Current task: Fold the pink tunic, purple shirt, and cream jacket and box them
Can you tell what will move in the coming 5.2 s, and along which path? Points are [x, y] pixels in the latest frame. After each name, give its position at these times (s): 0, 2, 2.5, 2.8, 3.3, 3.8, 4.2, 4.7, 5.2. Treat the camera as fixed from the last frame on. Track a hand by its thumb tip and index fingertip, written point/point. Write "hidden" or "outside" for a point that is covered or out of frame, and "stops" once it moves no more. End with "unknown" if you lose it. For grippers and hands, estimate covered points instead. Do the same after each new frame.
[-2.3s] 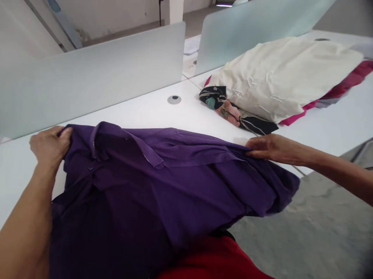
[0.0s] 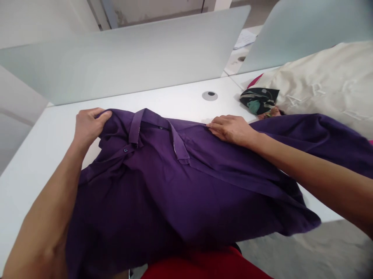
purple button-up shirt: [169, 194] hidden hidden hidden [176, 173] [179, 155] [179, 155] [179, 161] [175, 157]

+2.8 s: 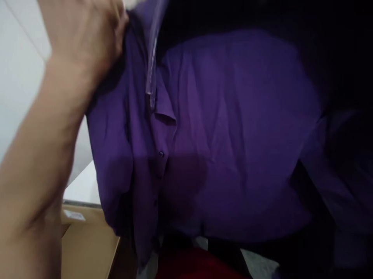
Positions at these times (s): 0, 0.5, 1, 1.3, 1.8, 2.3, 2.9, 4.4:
purple button-up shirt: hidden [203, 172] [210, 156] [209, 156] [209, 162] [204, 156] [207, 155] [217, 171]

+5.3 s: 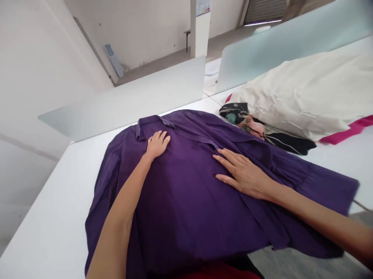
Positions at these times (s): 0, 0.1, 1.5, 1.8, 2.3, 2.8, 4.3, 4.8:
purple button-up shirt: [186, 186] [189, 184] [182, 173] [181, 172] [181, 168] [181, 169] [176, 173] [172, 177]
left hand: [167, 137]/[166, 132] [166, 138]/[164, 132] [166, 121]/[162, 124] [170, 120]/[167, 121] [166, 122]/[164, 123] [166, 122]/[167, 126] unknown
right hand: [215, 175]/[211, 158] [223, 176]/[219, 158] [192, 112]/[193, 108] [193, 111]/[192, 111] [193, 110]/[193, 110] [171, 121]/[171, 116] [148, 131]/[151, 133] [147, 130]/[150, 132]

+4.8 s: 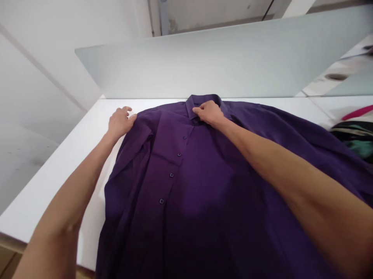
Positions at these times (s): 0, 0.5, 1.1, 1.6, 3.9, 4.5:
purple button-up shirt: [207, 182] [223, 186] [238, 189] [233, 191] [231, 184] [248, 216]
left hand: [135, 116]/[133, 113] [166, 217]/[156, 203] outside [137, 194]/[129, 193] [118, 194]/[115, 188] [43, 154]/[56, 148]
right hand: [195, 111]/[196, 115] [234, 147]/[228, 142] [277, 188]/[267, 177] [250, 173]/[243, 172] unknown

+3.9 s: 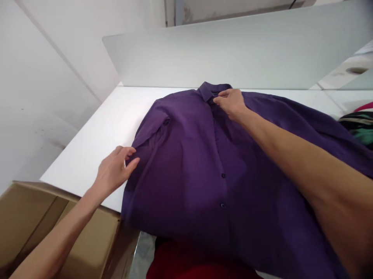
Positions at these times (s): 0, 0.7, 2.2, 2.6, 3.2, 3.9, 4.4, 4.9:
purple button-up shirt: [236, 163] [249, 176] [226, 171] [212, 167] [225, 164] [228, 167] [228, 167] [227, 171]
pile of cream, pink and floral clothes: [361, 122] [361, 122] [361, 122] [361, 122] [361, 122] outside hidden outside
left hand: [138, 160]/[134, 158] [93, 114]/[95, 115] [137, 104]/[136, 109] unknown

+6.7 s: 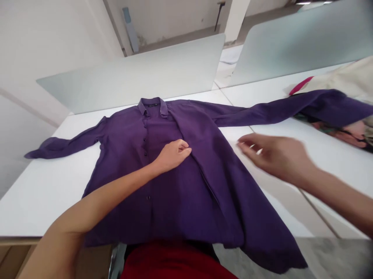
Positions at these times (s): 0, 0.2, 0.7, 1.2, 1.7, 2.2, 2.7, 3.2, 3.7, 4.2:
purple button-up shirt: [169, 170] [169, 171] [171, 170] [167, 167] [164, 159] [161, 161] [159, 160] [158, 158] [161, 163] [162, 168]
right hand: [235, 144]/[237, 143] [203, 171]/[210, 169] [207, 163]/[212, 163] [173, 127]/[173, 128] [152, 117]/[153, 116] [153, 116]/[155, 117] [152, 115]/[152, 116] [152, 114]/[153, 114] [162, 125]/[159, 119] [172, 151]/[167, 143]

